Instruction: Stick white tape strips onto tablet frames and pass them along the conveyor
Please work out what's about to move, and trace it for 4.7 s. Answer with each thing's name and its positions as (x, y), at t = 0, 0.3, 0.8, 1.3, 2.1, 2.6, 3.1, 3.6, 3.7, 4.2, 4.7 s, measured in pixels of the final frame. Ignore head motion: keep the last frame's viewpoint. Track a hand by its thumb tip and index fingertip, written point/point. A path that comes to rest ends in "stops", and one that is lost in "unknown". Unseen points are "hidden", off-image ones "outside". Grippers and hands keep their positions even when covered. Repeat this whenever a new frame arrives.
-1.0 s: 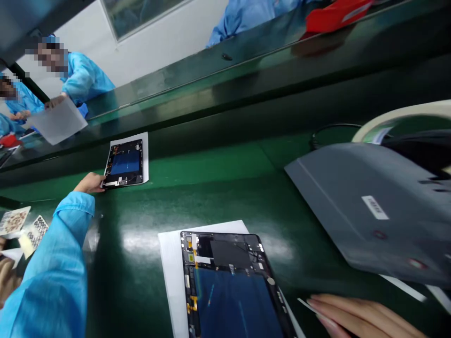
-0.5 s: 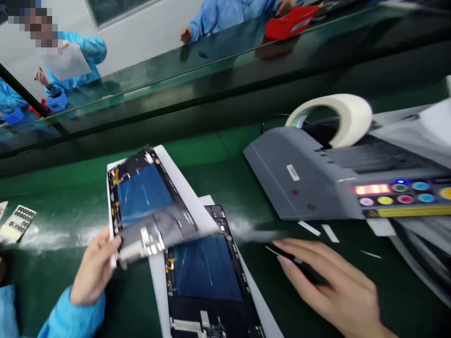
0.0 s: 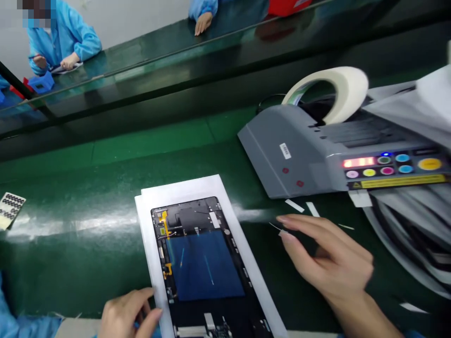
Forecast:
white tape strip: (276, 227) (219, 233) (170, 207) (168, 211) stops
white tape strip: (360, 198) (360, 198) (360, 198) (360, 198) (360, 198) (360, 198) (360, 198) (407, 184) (389, 214) (177, 238) (185, 237)
left hand: (154, 305)/(155, 294) (162, 246)/(161, 235) (170, 233)/(171, 221) (171, 233)/(172, 220) (169, 230)/(171, 221) (164, 228)/(171, 214) unknown
right hand: (279, 231)/(276, 224) (230, 234)/(220, 230) (175, 209)/(172, 207) (175, 216)/(171, 212) (178, 217)/(171, 210) (194, 251)/(189, 238) (365, 212)/(376, 195) (425, 202)/(406, 196) (398, 224)/(389, 221) (184, 234)/(179, 226) (190, 234)/(184, 228)

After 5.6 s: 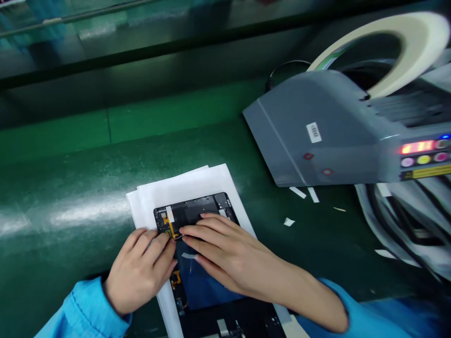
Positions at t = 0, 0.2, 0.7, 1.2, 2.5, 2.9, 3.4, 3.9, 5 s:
white tape strip: (189, 255) (189, 255) (187, 256) (187, 256) (189, 256) (189, 256) (189, 257) (189, 256) (205, 257)
right hand: (197, 253)/(182, 241) (195, 252)/(181, 240) (193, 253)/(179, 237) (192, 249)/(178, 236) (192, 252)/(179, 242) (194, 251)/(179, 240) (195, 248)/(180, 240) (191, 247)/(178, 239) (207, 248)/(194, 240)

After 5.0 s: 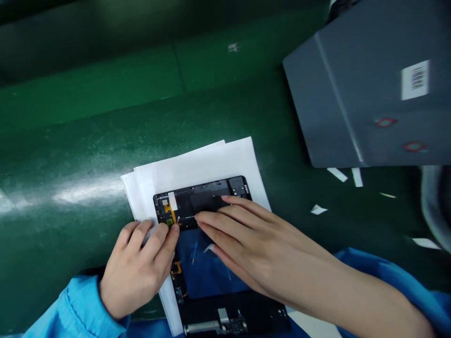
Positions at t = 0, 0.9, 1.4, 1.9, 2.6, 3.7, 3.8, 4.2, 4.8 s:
white tape strip: (209, 248) (208, 257) (195, 263) (180, 226) stops
right hand: (212, 239)/(196, 229) (211, 248)/(187, 226) (198, 256)/(183, 242) (189, 223)/(179, 221) (198, 224)/(187, 224) (195, 228)/(181, 224) (194, 227)/(181, 226) (195, 223)/(182, 224) (198, 221)/(188, 224)

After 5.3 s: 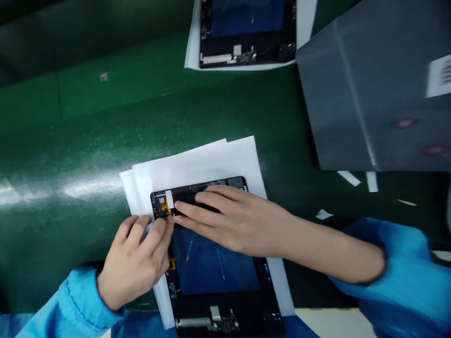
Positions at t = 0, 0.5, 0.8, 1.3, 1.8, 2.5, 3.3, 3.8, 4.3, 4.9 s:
black tablet frame with white sheet: (212, 259) (212, 259) (212, 259) (224, 283) (217, 278) (30, 227) (30, 227) hidden hidden hidden
black tablet frame with white sheet: (247, 17) (247, 17) (247, 17) (247, 17) (247, 17) (151, 37) (181, 128) (194, 242) (194, 238) (194, 238)
white tape strip: hidden outside outside outside outside outside outside outside outside (193, 203)
left hand: (165, 243)/(172, 220) (160, 239)/(170, 217) (134, 213)/(131, 197) (141, 175)/(142, 176) (184, 260)/(179, 227) outside (130, 277)/(123, 247) (151, 265)/(142, 226) unknown
right hand: (198, 222)/(176, 216) (372, 227)/(446, 220) (265, 230)/(261, 210) (251, 233)/(242, 216) (308, 250)/(398, 240) (162, 96)/(160, 78) (261, 198)/(230, 171) (301, 313)/(276, 297) outside (202, 199)/(187, 196)

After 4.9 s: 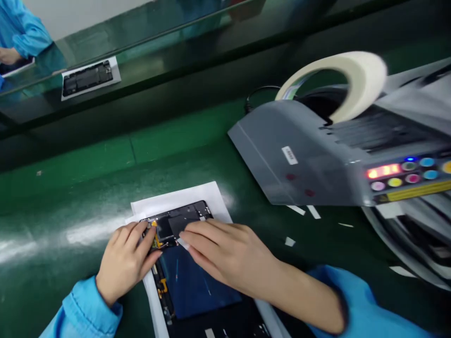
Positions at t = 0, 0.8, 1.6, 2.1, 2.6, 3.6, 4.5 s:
white tape strip: (183, 243) (151, 225) (151, 225) (150, 225) (155, 226) stops
white tape strip: (390, 209) (390, 209) (390, 209) (390, 209) (390, 209) (217, 291) (170, 257)
left hand: (158, 248)/(154, 229) (160, 248)/(160, 236) (159, 247)/(158, 235) (158, 247)/(156, 235) (156, 247)/(158, 230) (154, 262)/(155, 246) (160, 267)/(163, 250)
right hand: (190, 240)/(181, 238) (162, 232)/(157, 225) (161, 231)/(156, 223) (165, 235)/(156, 223) (207, 267)/(190, 259) (223, 283)/(209, 264) (174, 254)/(164, 231)

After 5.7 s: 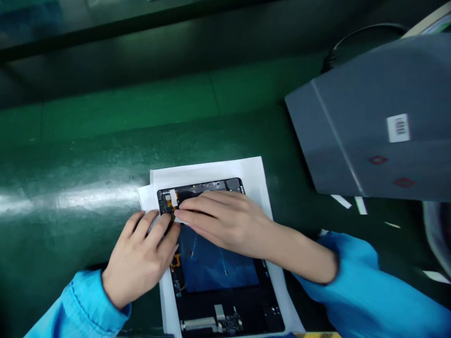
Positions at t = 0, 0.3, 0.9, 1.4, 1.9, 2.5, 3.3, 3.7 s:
black tablet frame with white sheet: (215, 259) (215, 259) (215, 259) (215, 259) (215, 259) (215, 259) (217, 268) (203, 253)
left hand: (173, 242)/(178, 224) (175, 243)/(180, 224) (175, 244)/(180, 228) (174, 240)/(179, 219) (174, 240)/(179, 218) (169, 236)/(176, 215) (205, 264)/(188, 237) (186, 253)/(176, 237)
right hand: (192, 217)/(181, 214) (189, 217)/(181, 219) (194, 219)/(184, 220) (194, 219)/(186, 220) (200, 224)/(188, 221) (226, 228)/(206, 222) (255, 246)/(234, 227) (368, 244)/(440, 237)

